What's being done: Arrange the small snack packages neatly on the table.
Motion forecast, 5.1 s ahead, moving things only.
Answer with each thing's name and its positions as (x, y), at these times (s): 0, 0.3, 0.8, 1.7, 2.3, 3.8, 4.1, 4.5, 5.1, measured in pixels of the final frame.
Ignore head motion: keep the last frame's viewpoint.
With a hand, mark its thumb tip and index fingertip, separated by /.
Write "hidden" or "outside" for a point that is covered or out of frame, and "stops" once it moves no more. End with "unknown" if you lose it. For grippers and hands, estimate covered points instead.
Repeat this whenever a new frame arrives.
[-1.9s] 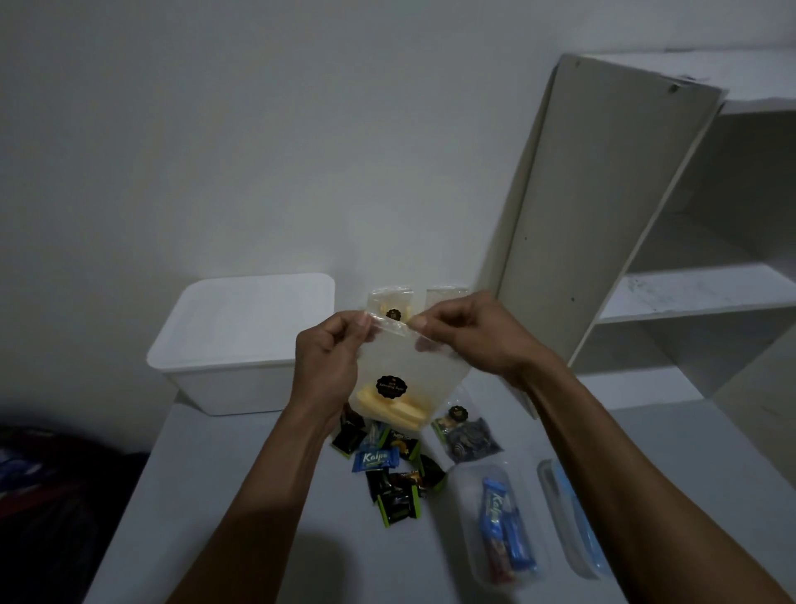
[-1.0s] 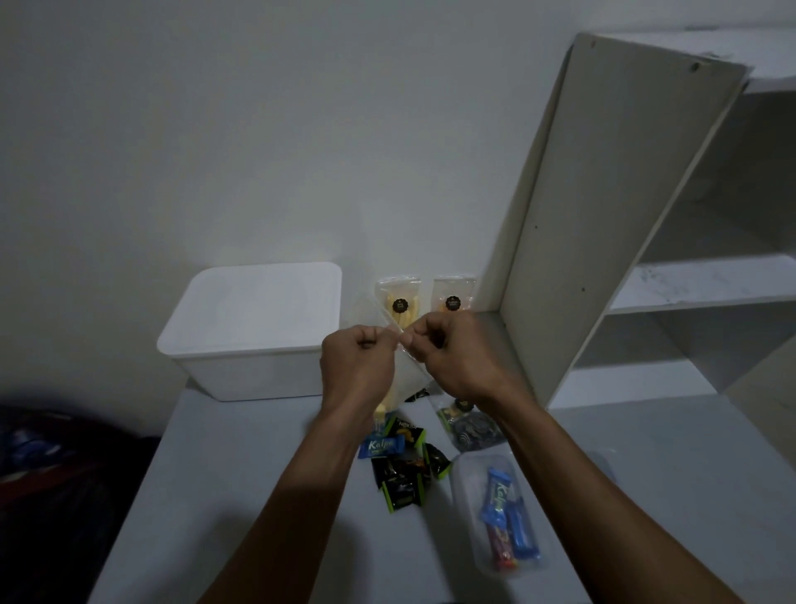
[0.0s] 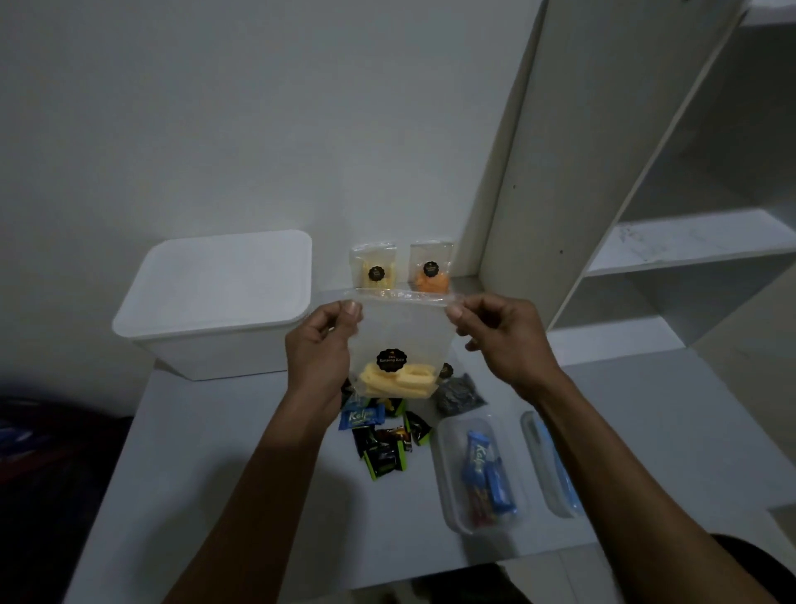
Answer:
clear pouch of thick yellow sticks: (399, 347) (406, 337) (385, 263) (374, 272) stops
clear pouch of dark snacks: (456, 390) (456, 390) (456, 390) (456, 390) (439, 382) (369, 299) (365, 312) (357, 302) (357, 304)
left hand: (354, 304)/(359, 305) (361, 297)/(366, 295) (353, 246)/(354, 243) (379, 299)/(369, 311) (408, 349)/(410, 356) (338, 240)/(342, 241) (339, 246)/(340, 248) (326, 248)/(328, 248) (316, 242)/(317, 245)
right hand: (454, 307)/(449, 314) (452, 293)/(448, 295) (414, 239)/(413, 243) (436, 303)/(442, 296) (445, 340)/(448, 341) (361, 235)/(369, 243) (361, 244)/(369, 251) (375, 249)/(382, 255) (394, 226)/(396, 245)

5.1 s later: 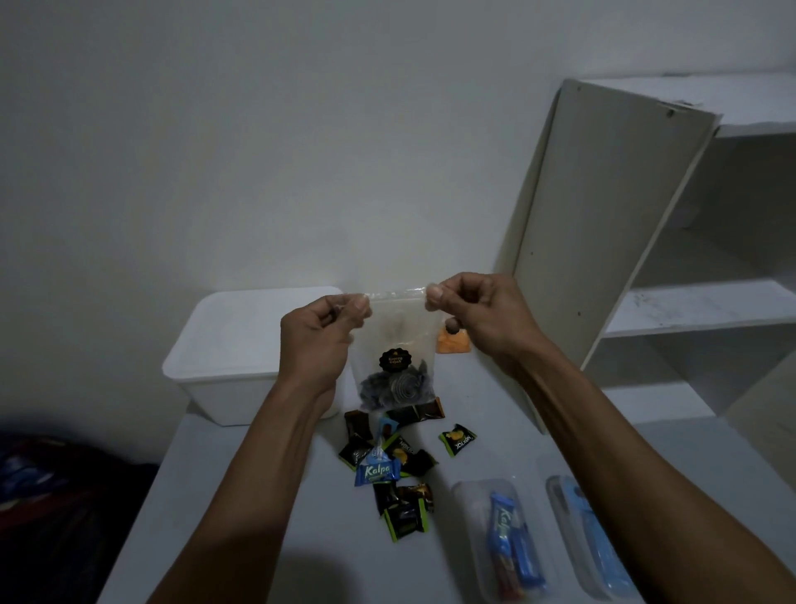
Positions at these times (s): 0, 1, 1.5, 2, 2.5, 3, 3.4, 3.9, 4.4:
clear pouch of dark snacks: (394, 352) (409, 367) (413, 368) (400, 367) (393, 392) (394, 414) (414, 410) (459, 370) (470, 316)
left hand: (363, 298)/(364, 300) (390, 295)/(380, 316) (392, 325)/(402, 333) (381, 318)/(390, 329) (393, 350)/(398, 363) (387, 368)/(390, 377) (376, 357)/(371, 355) (427, 339)/(433, 340) (447, 304)/(451, 302)
right hand: (430, 286)/(431, 302) (416, 316)/(422, 335) (415, 329)/(418, 350) (408, 334)/(412, 360) (406, 359)/(406, 378) (399, 389)/(403, 382) (454, 376)/(448, 379) (497, 336)/(492, 342) (495, 301)/(495, 305)

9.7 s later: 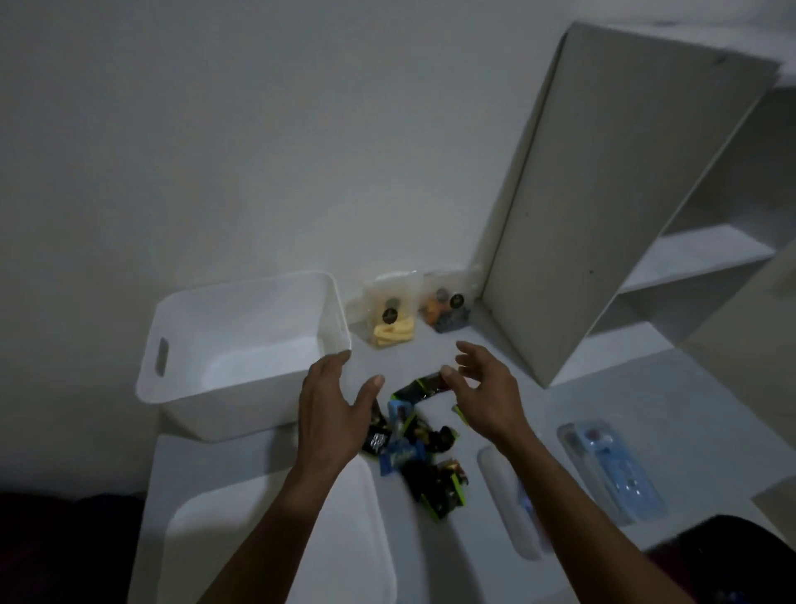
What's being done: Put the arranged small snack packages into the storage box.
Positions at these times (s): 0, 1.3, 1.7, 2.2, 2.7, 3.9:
clear pouch of thick yellow sticks: (392, 313) (400, 301) (316, 277) (272, 275) (290, 309) (294, 319)
clear pouch of dark snacks: (454, 303) (460, 297) (399, 263) (285, 305) (298, 330) (303, 334)
left hand: (378, 377)/(349, 351) (396, 258)/(390, 264) (293, 215)/(291, 223) (254, 231)/(250, 233) (285, 272)/(283, 272) (376, 291)/(366, 281)
right hand: (444, 367)/(457, 345) (470, 270)/(470, 268) (397, 212)/(404, 209) (291, 262)/(296, 261) (301, 289)/(305, 291) (431, 301)/(435, 290)

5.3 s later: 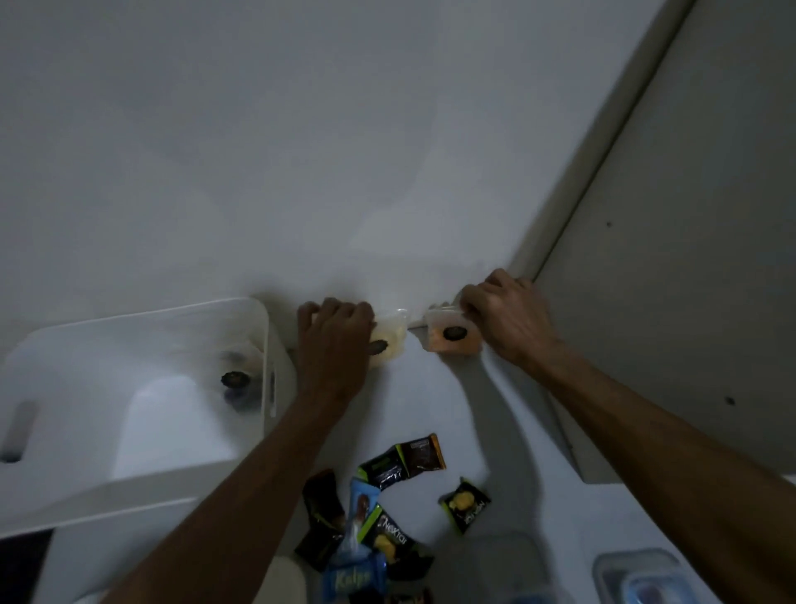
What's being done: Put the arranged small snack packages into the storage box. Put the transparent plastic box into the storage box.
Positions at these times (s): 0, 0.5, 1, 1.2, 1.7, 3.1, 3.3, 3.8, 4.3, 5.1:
clear pouch of thin yellow sticks: (382, 340) (191, 335) (128, 375) (187, 386) (229, 386) hidden hidden hidden hidden hidden
clear pouch of orange snacks: (455, 331) (320, 359) (143, 445) (198, 436) (232, 430) (235, 411) stops
clear plastic box of light blue snacks: (647, 582) (647, 582) (647, 582) (647, 582) (647, 582) (647, 582) (647, 582) outside outside outside
left hand: (370, 334)/(362, 330) (133, 256)/(144, 256) (105, 340)/(99, 344) (172, 367)/(171, 370) (205, 366)/(214, 363) outside outside outside outside outside
right hand: (472, 312)/(473, 306) (282, 284)/(309, 272) (104, 412)/(128, 396) (169, 410)/(186, 400) (214, 400)/(229, 393) outside outside outside outside outside

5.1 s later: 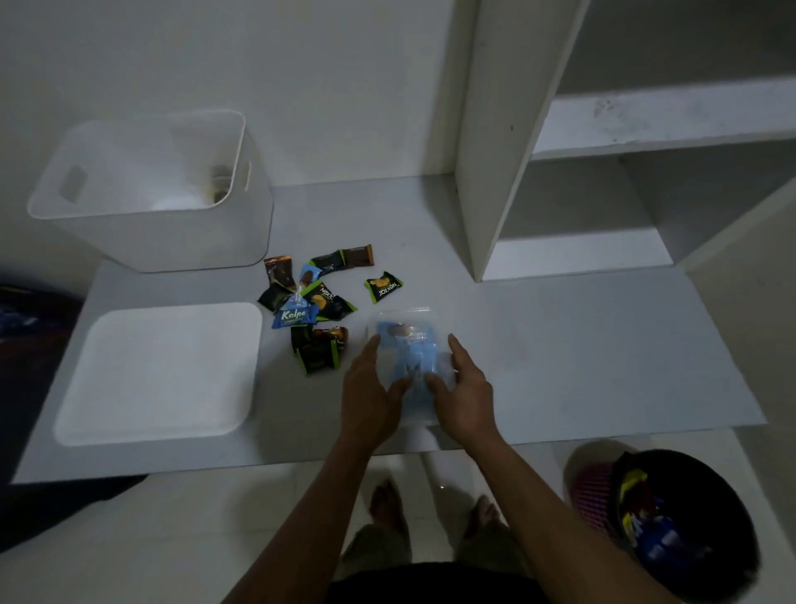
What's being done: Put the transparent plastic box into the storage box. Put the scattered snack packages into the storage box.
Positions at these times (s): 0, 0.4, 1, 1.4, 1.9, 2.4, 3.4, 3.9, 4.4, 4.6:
clear plastic box of light blue snacks: (408, 362) (407, 362) (355, 346) (164, 310) (72, 184) (144, 181) (171, 213) (164, 193) stops
clear plastic box of blue and red snacks: (408, 384) (405, 382) (352, 371) (134, 341) (19, 206) (119, 189) (155, 218) hidden hidden hidden
left hand: (409, 379)/(373, 337) (405, 372)/(363, 333) (347, 360)/(298, 317) (72, 329)/(14, 274) outside (73, 156)/(52, 117) (121, 185)/(104, 156) (58, 170)/(46, 140) (205, 311)/(201, 279) (265, 325)/(252, 298)
right hand: (426, 369)/(454, 336) (426, 363)/(449, 333) (360, 343)/(388, 309) (98, 315)/(133, 254) outside (87, 145)/(120, 115) (132, 199)/(159, 162) (88, 170)/(129, 148) (303, 306)/(329, 297) (345, 299)/(373, 288)

